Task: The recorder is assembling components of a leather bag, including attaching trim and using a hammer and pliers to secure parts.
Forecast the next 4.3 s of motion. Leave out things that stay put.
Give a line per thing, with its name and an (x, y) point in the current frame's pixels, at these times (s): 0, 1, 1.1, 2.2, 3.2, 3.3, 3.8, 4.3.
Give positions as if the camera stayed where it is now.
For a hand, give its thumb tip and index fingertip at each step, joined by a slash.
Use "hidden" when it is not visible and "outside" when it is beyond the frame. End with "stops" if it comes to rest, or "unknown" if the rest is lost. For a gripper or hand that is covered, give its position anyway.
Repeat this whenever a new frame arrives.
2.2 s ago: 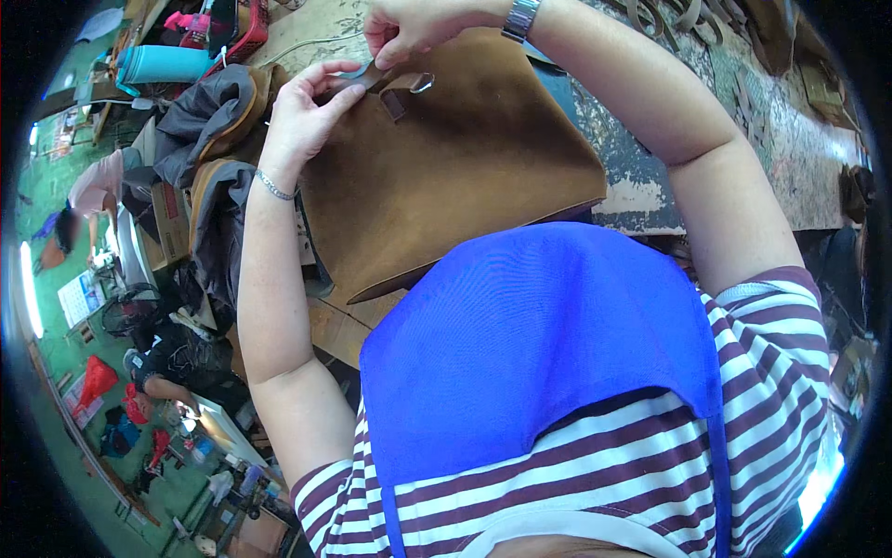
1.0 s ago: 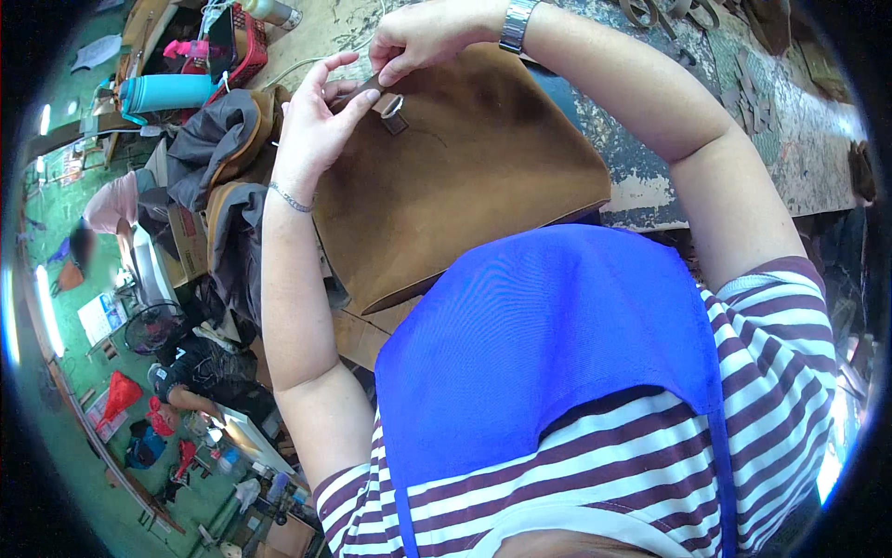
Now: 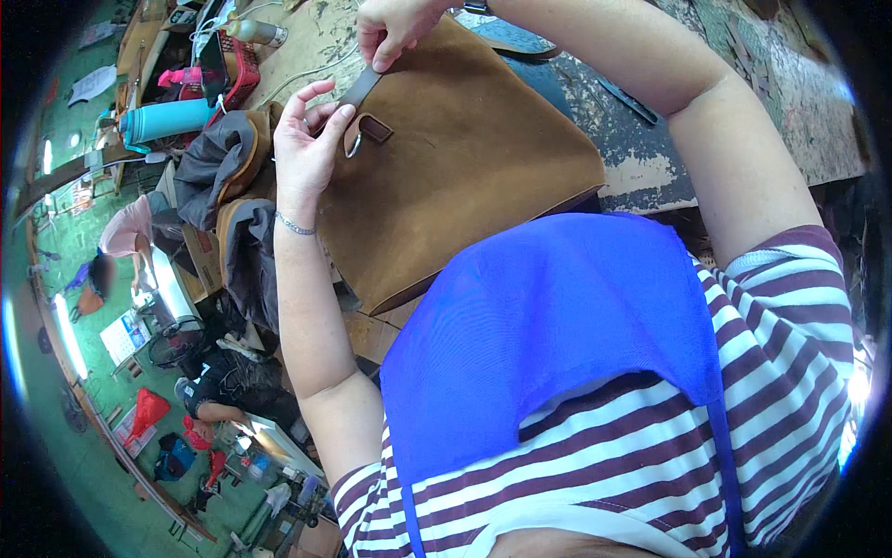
long brown leather trim strip: (361, 86) (379, 56) (379, 57) (370, 58) (378, 63) (383, 55) (394, 40) (389, 48)
left hand: (351, 107)/(333, 84) (369, 93)/(354, 64) (368, 94)/(353, 64) (376, 83)/(373, 80) (374, 78)/(370, 74) (383, 63)/(370, 55) (389, 62)/(369, 42) (386, 66)/(371, 46)
right hand: (380, 69)/(381, 62) (397, 28)/(391, 15) (399, 28)/(393, 15) (379, 39)/(378, 23) (391, 48)/(402, 39) (394, 46)/(398, 34) (408, 17)/(404, 8) (397, 31)/(401, 32)

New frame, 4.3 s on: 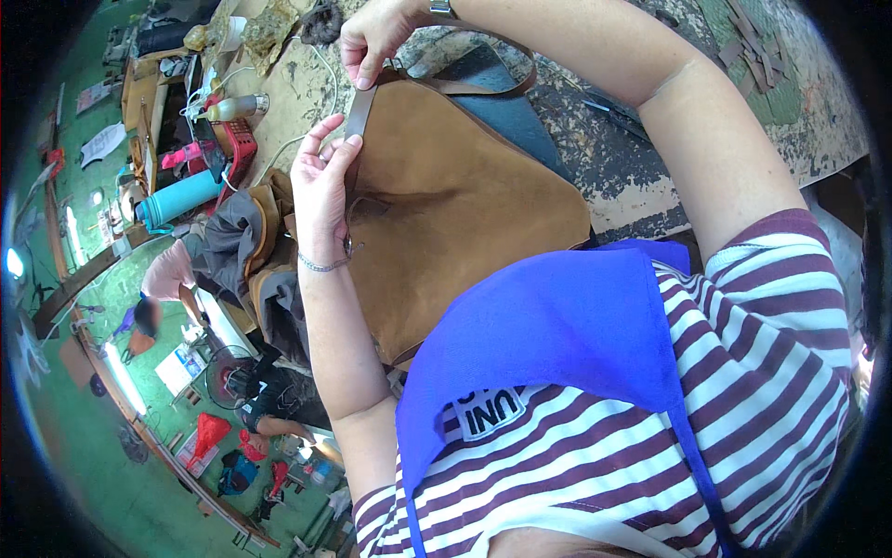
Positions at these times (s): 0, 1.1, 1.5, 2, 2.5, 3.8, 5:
brown suede bag: (449, 202) (441, 240) (436, 260) (445, 255) (448, 256) (315, 341) (357, 296)
long brown leather trim strip: (360, 110) (347, 185) (353, 236) (360, 222) (357, 214) (131, 194) (357, 227)
left hand: (358, 138)/(340, 115) (367, 218)/(348, 186) (377, 248)/(362, 221) (380, 246)/(370, 216) (352, 231)/(356, 206) (90, 312)/(94, 260) (292, 258)/(301, 250)
right hand: (364, 90)/(370, 84) (324, 168)/(337, 144) (321, 249)/(317, 216) (336, 214)/(339, 188) (336, 209)/(338, 184) (458, 352)/(352, 293) (286, 250)/(294, 220)

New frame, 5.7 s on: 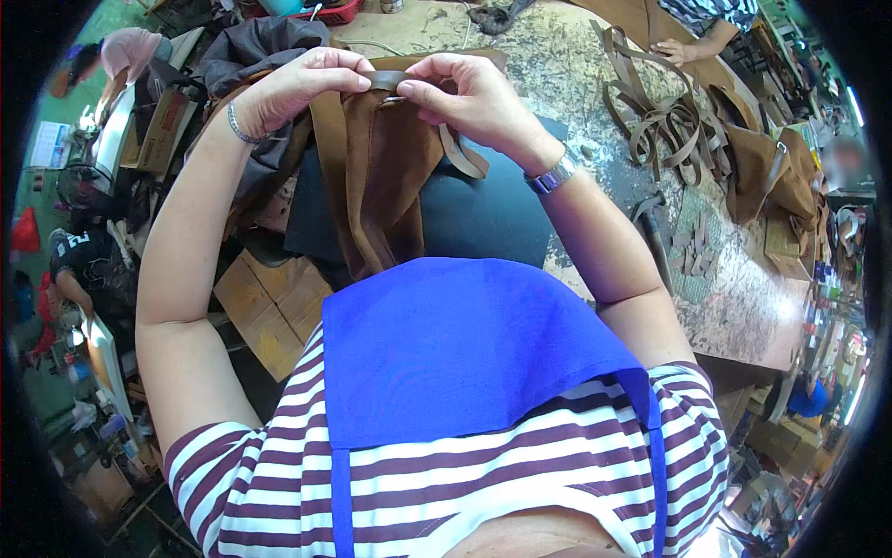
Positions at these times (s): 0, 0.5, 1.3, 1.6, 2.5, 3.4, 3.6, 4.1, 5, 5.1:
brown suede bag: (382, 167) (382, 169) (380, 164) (380, 166) (379, 170) (373, 153) (373, 151) (375, 162) stops
long brown leather trim strip: (449, 139) (443, 153) (425, 119) (432, 129) (434, 141) (458, 91) (451, 100) (367, 84) stops
left hand: (366, 85)/(370, 87) (356, 86)/(367, 84) (339, 78)/(351, 47) (336, 79)/(347, 52) (332, 90)/(339, 64) (326, 87)/(334, 59) (329, 84)/(337, 56) (349, 79)/(356, 53) (351, 81)/(357, 59) (353, 87)/(358, 65)
right hand: (398, 91)/(400, 88) (375, 88)/(377, 87) (385, 77)/(388, 77) (372, 89)/(374, 84) (371, 97)/(375, 92) (598, 112)/(596, 116) (567, 87)/(568, 80) (380, 81)/(392, 74) (368, 86)/(378, 93) (367, 85)/(373, 94)

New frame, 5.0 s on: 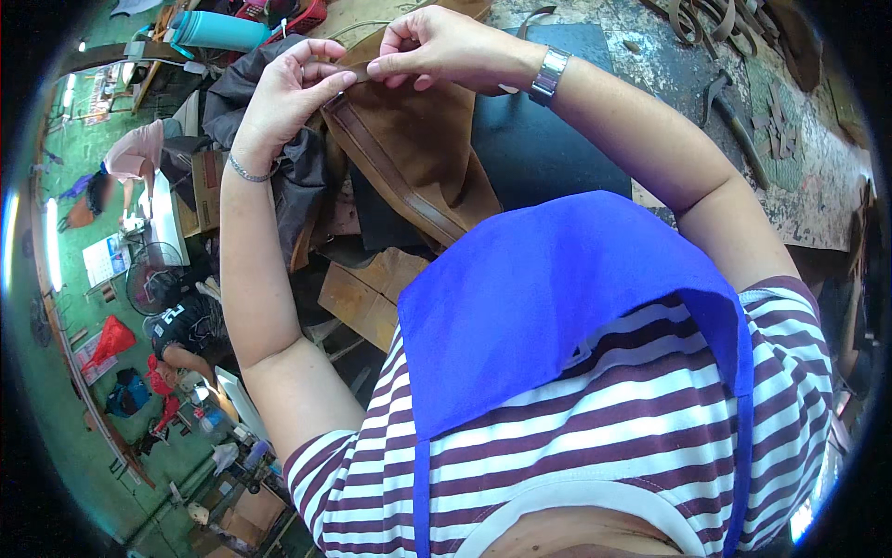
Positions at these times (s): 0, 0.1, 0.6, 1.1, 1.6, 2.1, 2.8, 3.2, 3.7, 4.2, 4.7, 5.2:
brown suede bag: (415, 144) (415, 146) (412, 142) (412, 141) (414, 139) (414, 139) (410, 138) (419, 134) (418, 117) (412, 124) (415, 132) (417, 132)
long brown leather trim strip: (362, 73) (362, 75) (358, 71) (359, 72) (365, 69) (376, 66) (374, 68) (385, 66) (455, 60) (395, 59) stops
small brass-colored stick tool: hidden hidden hidden hidden hidden hidden hidden hidden (635, 47) (392, 55) (378, 73) (362, 81)
left hand: (349, 76)/(344, 53) (354, 80)/(349, 57) (338, 76)/(333, 54) (337, 77)/(333, 57) (360, 71)/(353, 41) (360, 70)/(349, 45) (356, 73)/(344, 43) (365, 69)/(352, 46) (355, 63)/(355, 47) (375, 62)/(363, 44) (377, 59)/(362, 44) (385, 61)/(372, 40)
right hand: (367, 73)/(383, 73) (364, 73)/(378, 76) (371, 74)/(384, 72) (367, 78)/(371, 72) (372, 62)/(377, 65) (389, 68)/(391, 70) (392, 64)/(395, 68) (403, 69)/(405, 52) (636, 54)/(641, 46) (425, 55)/(420, 44) (408, 70)/(412, 56) (400, 78)/(405, 65)

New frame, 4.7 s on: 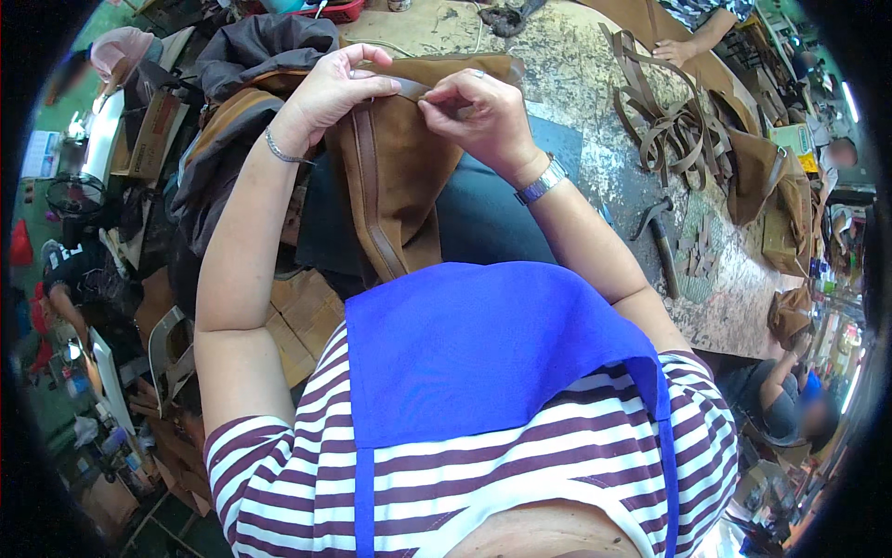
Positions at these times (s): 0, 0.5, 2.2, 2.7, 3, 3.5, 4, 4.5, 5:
brown suede bag: (397, 165) (400, 166) (408, 159) (408, 164) (404, 163) (414, 165) (483, 190) (471, 188) (479, 178)
long brown leather trim strip: (411, 89) (413, 85) (455, 113) (431, 107) (407, 96) (470, 125) (492, 119) (419, 89) (408, 68)
small brass-colored stick tool: (422, 99) (408, 99) (624, 165) (633, 170) (633, 170) hidden hidden hidden hidden
left hand: (401, 83)/(392, 62) (408, 89)/(403, 63) (393, 88)/(389, 73) (396, 94)/(392, 67) (390, 89)/(384, 64) (430, 119)/(430, 80) (334, 79)/(339, 51) (382, 92)/(381, 93) (382, 81)/(381, 85)
right hand: (424, 107)/(435, 96) (415, 111)/(427, 102) (626, 165)/(630, 165) (448, 123)/(451, 94) (430, 103)/(435, 93) (483, 116)/(478, 85) (534, 115)/(565, 106) (436, 104)/(450, 94) (427, 62)/(439, 54)

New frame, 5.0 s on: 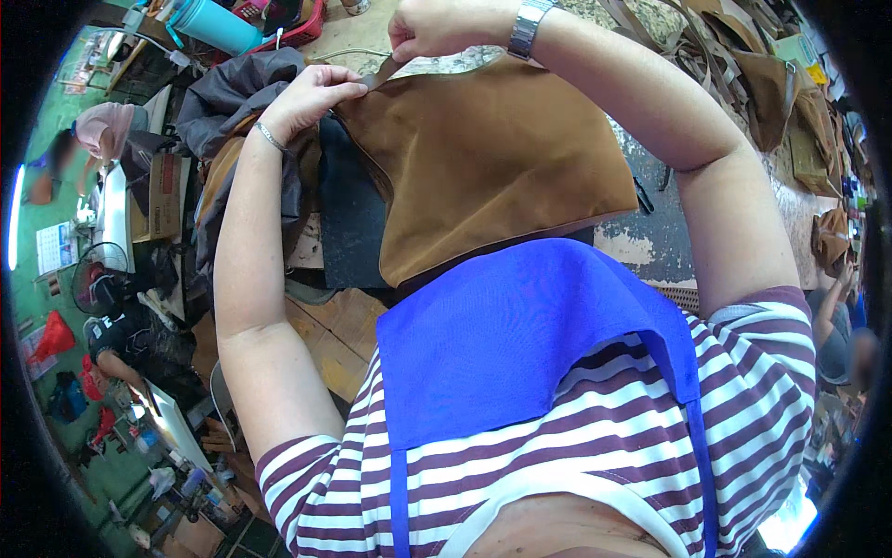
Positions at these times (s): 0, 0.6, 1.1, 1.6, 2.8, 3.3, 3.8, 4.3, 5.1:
long brown leather trim strip: (383, 71) (385, 78) (382, 72) (391, 75) (404, 80) (424, 80) (426, 80) (425, 82) (437, 79)
left hand: (363, 90)/(363, 94) (356, 85)/(353, 94) (354, 76)/(353, 81) (380, 83)/(394, 51) (386, 86)/(396, 48) (415, 79)/(417, 41) (411, 89)/(414, 58) (406, 92)/(403, 59) (433, 83)/(425, 47)
right hand: (398, 60)/(410, 48) (414, 75)/(429, 78) (404, 77)/(415, 82) (400, 81)/(411, 84) (434, 80)/(436, 82) (433, 85)/(453, 85) (450, 69)/(450, 58) (450, 78)/(447, 71) (454, 80)/(453, 72)

